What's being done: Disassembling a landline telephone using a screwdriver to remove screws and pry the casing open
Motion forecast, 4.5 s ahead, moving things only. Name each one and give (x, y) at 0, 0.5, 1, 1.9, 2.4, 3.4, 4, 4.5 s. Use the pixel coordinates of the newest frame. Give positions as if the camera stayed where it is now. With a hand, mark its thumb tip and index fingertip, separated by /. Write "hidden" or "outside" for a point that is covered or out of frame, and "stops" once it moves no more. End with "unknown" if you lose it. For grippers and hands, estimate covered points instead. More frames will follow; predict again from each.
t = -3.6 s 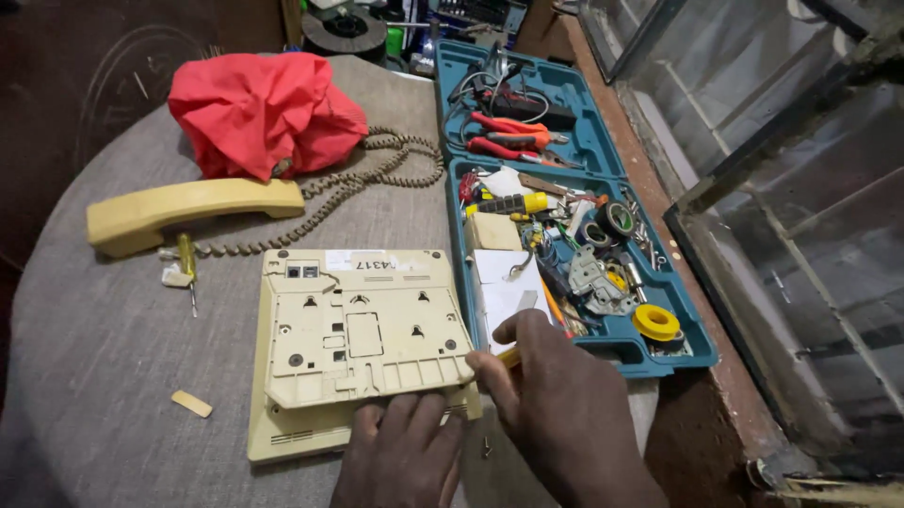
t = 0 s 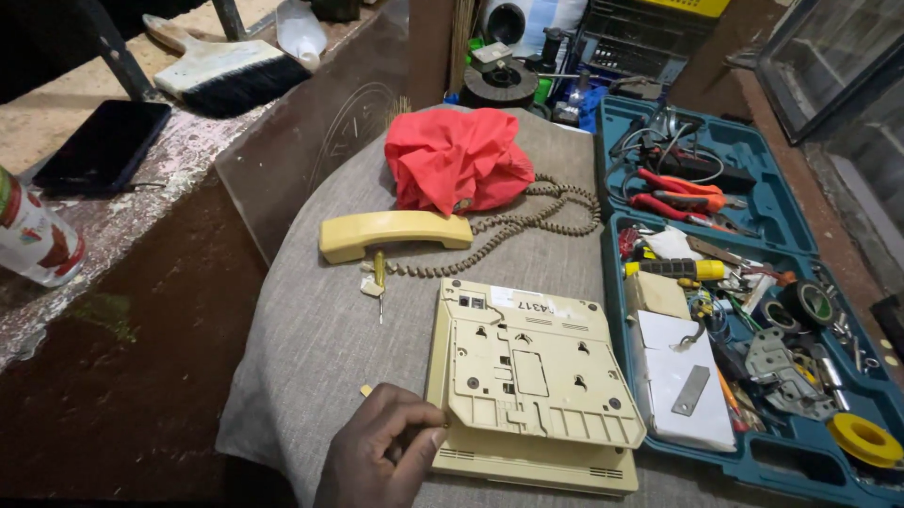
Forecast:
long yellow tester screwdriver: hidden hidden (565, 493) (522, 455) (520, 442) (498, 437) (499, 436) (509, 440)

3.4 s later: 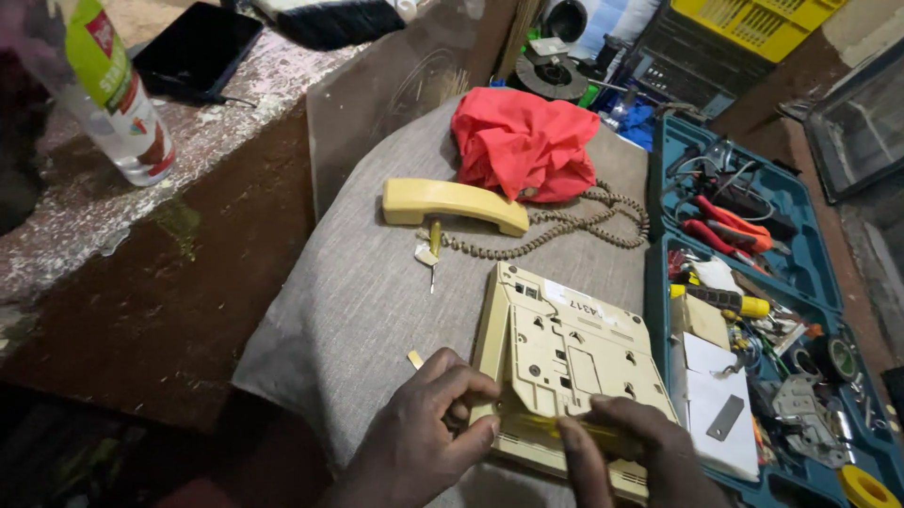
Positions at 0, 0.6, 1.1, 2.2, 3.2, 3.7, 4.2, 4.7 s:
long yellow tester screwdriver: (568, 428) (565, 427) (569, 432) (554, 410) (553, 426) (553, 426) (552, 414) (534, 405)
right hand: (566, 421)/(602, 396) (568, 427)/(592, 409) (568, 445)/(604, 424) (555, 423)/(554, 361) (576, 446)/(566, 395) (554, 437)/(557, 394) (566, 446)/(543, 357) (552, 412)/(535, 342)

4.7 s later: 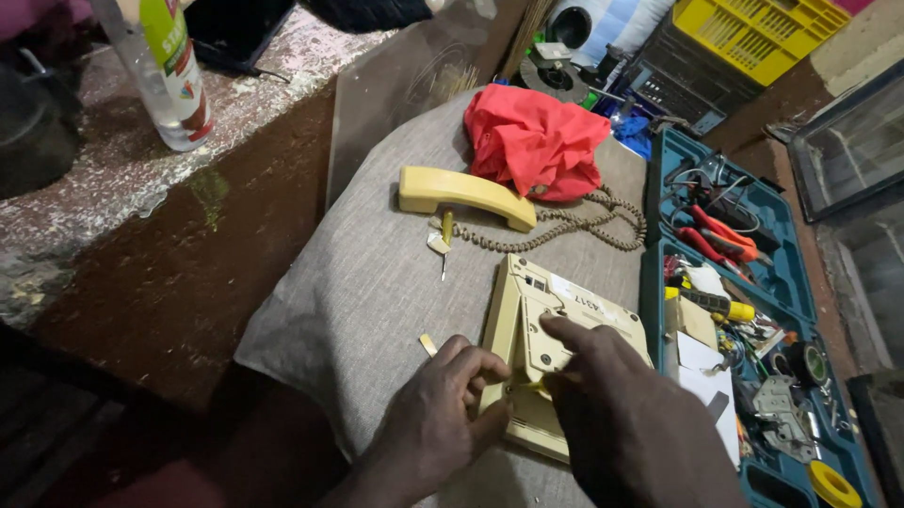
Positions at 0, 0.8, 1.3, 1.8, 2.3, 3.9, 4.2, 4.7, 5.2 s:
beige telephone base: (557, 325) (557, 325) (557, 325) (557, 325) (557, 325) (647, 275) (679, 280) (698, 294) (679, 293)
long yellow tester screwdriver: (544, 385) (561, 379) (573, 378) (561, 374) (560, 388) (544, 397) (551, 401) (581, 430) (571, 410)
left hand: (508, 410)/(506, 380) (502, 415)/(505, 381) (504, 403)/(506, 377) (504, 409)/(505, 378) (501, 411)/(504, 376) (525, 232)/(514, 209) (560, 250)/(533, 213) (578, 267)/(542, 222) (569, 266)/(533, 227)
right hand: (561, 392)/(547, 327) (559, 391)/(545, 345) (551, 374)/(576, 353) (541, 374)/(543, 344) (575, 409)/(546, 374) (565, 440)/(547, 411) (561, 453)/(566, 412) (586, 452)/(588, 427) (584, 456)/(587, 409)

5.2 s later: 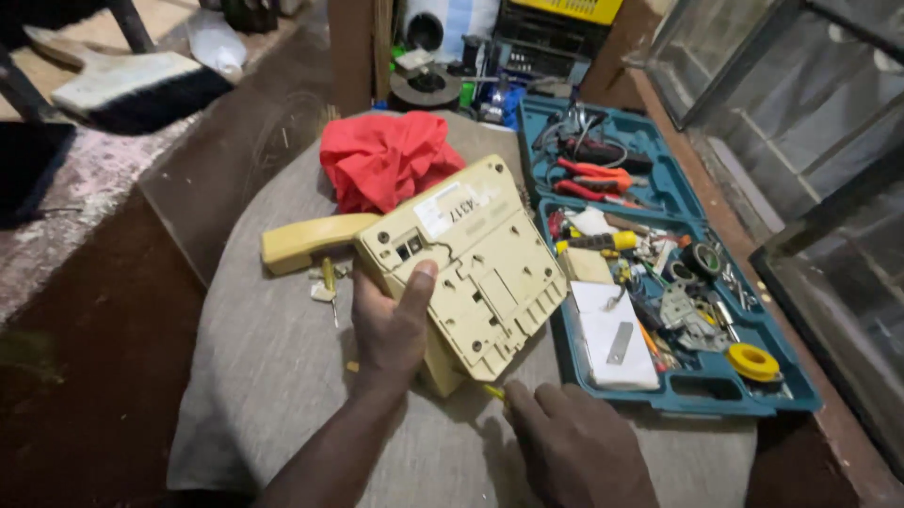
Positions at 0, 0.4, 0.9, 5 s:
long yellow tester screwdriver: (496, 392) (515, 391) (516, 385) hidden
left hand: (426, 268)/(391, 241) (444, 274)/(403, 243) (436, 273)/(397, 240) unknown
right hand: (522, 430)/(508, 386) (510, 402)/(525, 427) (510, 408)/(512, 424) (560, 225)/(570, 226)

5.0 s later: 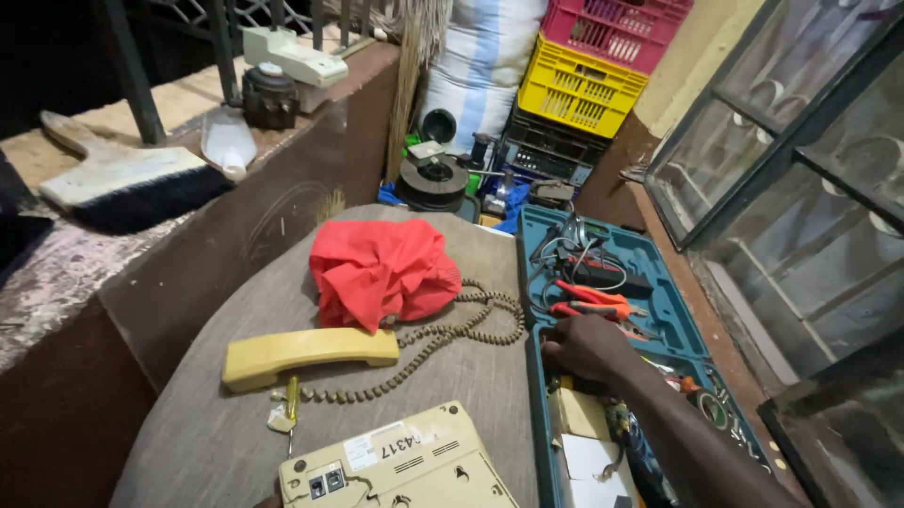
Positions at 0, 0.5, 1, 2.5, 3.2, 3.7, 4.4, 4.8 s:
beige telephone base: hidden (407, 484) outside outside outside outside outside outside
right hand: (542, 344)/(554, 345) (554, 323)/(556, 307) outside outside outside outside outside outside

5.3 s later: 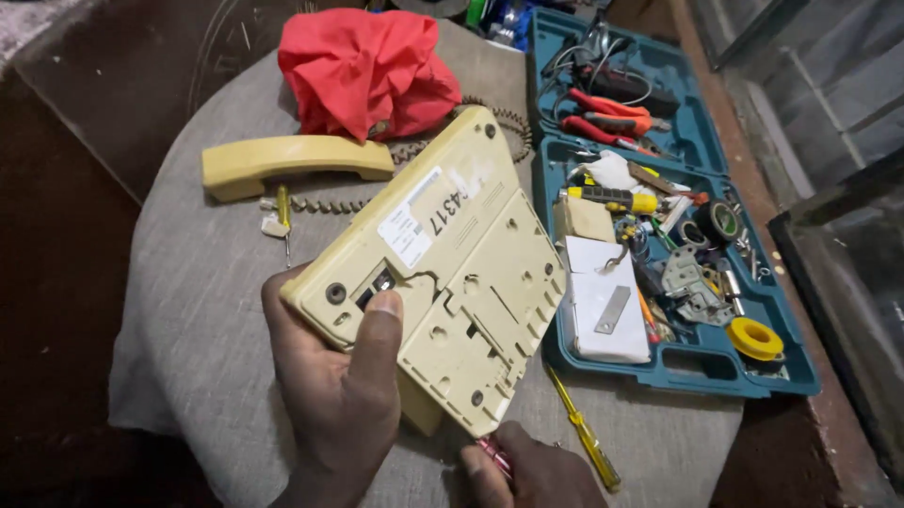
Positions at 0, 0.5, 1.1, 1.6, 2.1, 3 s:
beige telephone base: (435, 271) (438, 277) (433, 268) (433, 268) (408, 272) (386, 268)
red-handled screwdriver: (493, 454) (483, 453) (488, 453) (498, 463) (484, 452) (453, 427)
left hand: (380, 303)/(338, 289) (381, 301)/(337, 284) (370, 297)/(332, 282) (383, 304)/(339, 289) (340, 291)/(304, 280) (304, 283)/(276, 260)
right hand: (467, 456)/(491, 457) (469, 447)/(468, 473) (468, 453)/(479, 422) (472, 463)/(490, 462) unknown

